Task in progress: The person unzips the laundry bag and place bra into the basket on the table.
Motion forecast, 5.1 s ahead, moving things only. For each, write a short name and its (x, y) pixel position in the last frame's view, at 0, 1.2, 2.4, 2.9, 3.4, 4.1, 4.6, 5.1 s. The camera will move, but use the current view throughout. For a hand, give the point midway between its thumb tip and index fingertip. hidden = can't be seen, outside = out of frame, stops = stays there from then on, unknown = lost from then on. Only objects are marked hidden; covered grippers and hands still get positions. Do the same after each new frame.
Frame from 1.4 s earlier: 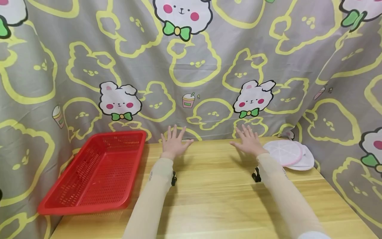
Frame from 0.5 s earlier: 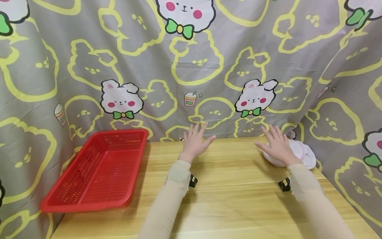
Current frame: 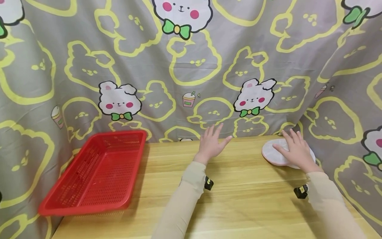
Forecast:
round white mesh laundry bag with pink trim: (285, 152) (283, 152) (270, 153) (266, 153) (261, 155) (252, 155) (241, 155) (230, 156)
left hand: (228, 130) (250, 144) (251, 154) (252, 157) (248, 157) (237, 154) (227, 153) (215, 152)
right hand: (280, 138) (305, 149) (285, 153) (282, 154) (277, 155) (266, 157) (255, 158) (243, 161)

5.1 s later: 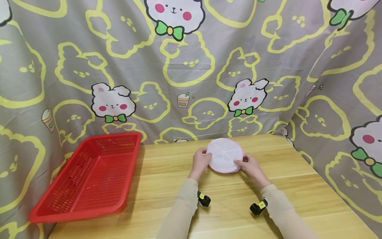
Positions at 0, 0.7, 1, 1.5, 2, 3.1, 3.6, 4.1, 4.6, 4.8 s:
round white mesh laundry bag with pink trim: (224, 155) (213, 160) (209, 161) (209, 162) stops
left hand: (210, 152) (197, 156) (193, 155) (192, 156) (191, 157) (184, 155) (184, 153) (185, 154) (189, 152) (189, 152)
right hand: (238, 160) (226, 167) (224, 168) (226, 164) (228, 151) (221, 151) (218, 156) stops

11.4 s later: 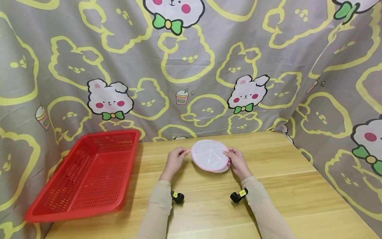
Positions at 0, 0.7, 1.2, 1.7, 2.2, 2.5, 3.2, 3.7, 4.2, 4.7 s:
right hand: (224, 152) (225, 152) (225, 152) (227, 152) (227, 151) (227, 151) (227, 151) (228, 151) (231, 149) (234, 146)

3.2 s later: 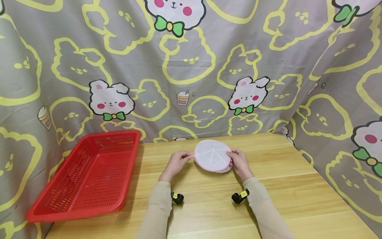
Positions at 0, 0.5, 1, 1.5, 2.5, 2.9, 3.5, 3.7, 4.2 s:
left hand: (192, 158) (192, 157) (191, 155) (191, 152) (193, 148) stops
right hand: (228, 152) (228, 152) (231, 150) (234, 147) (230, 146) (227, 149) (225, 152) (226, 154) (227, 155)

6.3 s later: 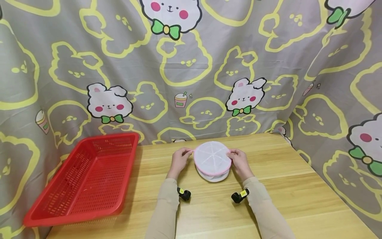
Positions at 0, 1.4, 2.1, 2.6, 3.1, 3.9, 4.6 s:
right hand: (228, 154) (231, 153) (233, 152) (234, 151) (235, 150) (234, 149) (233, 148)

